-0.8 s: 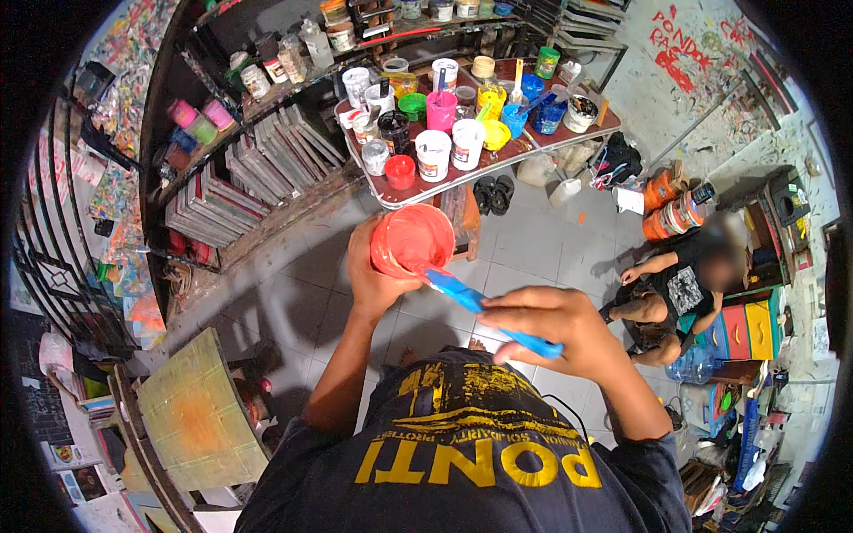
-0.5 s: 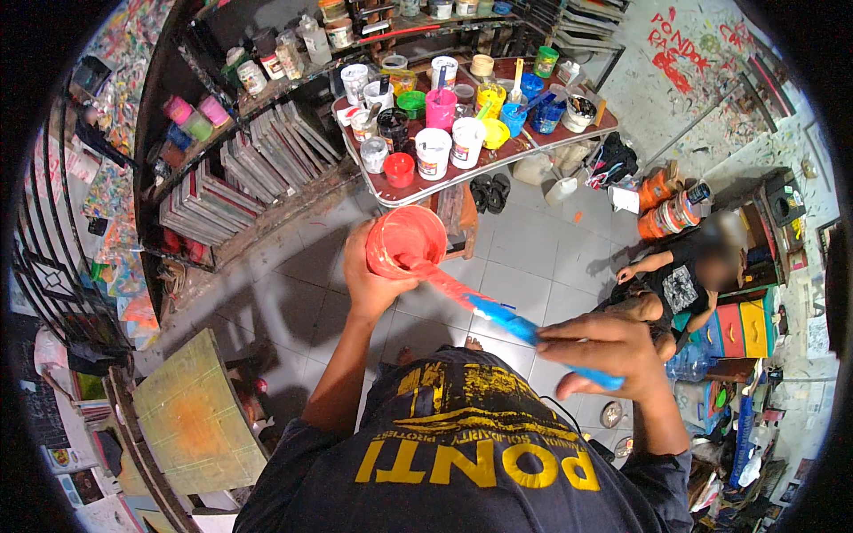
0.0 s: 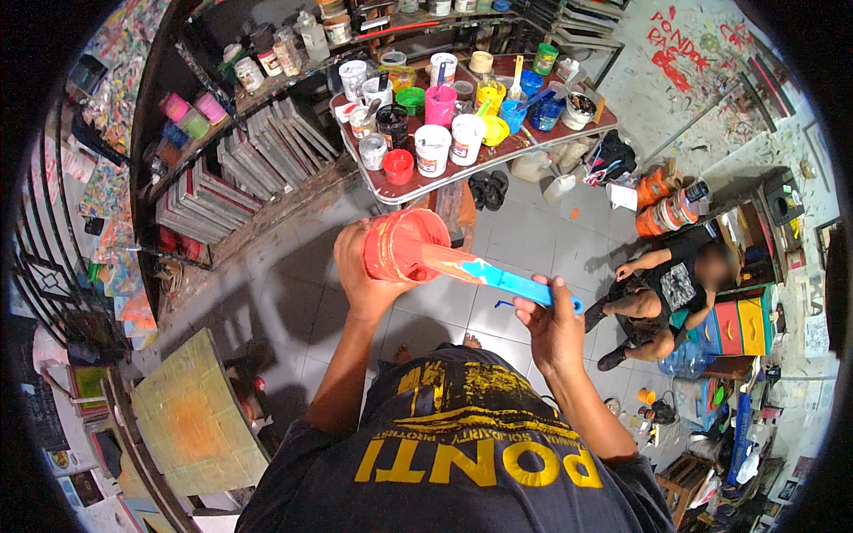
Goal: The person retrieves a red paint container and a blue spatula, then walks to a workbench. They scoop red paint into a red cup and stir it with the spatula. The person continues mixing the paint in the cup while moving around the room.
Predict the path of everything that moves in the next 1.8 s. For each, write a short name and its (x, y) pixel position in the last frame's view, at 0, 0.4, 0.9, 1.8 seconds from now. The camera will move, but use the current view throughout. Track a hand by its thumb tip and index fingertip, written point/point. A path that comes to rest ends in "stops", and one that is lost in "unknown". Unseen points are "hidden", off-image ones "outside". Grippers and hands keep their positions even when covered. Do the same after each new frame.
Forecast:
red paint cup: (407, 247) (409, 248) (411, 238) (425, 234)
blue spatula: (496, 277) (519, 288) (505, 265) (439, 214)
left hand: (424, 267)/(372, 224) (426, 270)/(373, 227) (433, 265)/(376, 223) (447, 258)/(403, 217)
right hand: (560, 277)/(535, 278) (605, 298)/(582, 300) (591, 275)/(566, 277) (466, 304)/(462, 288)

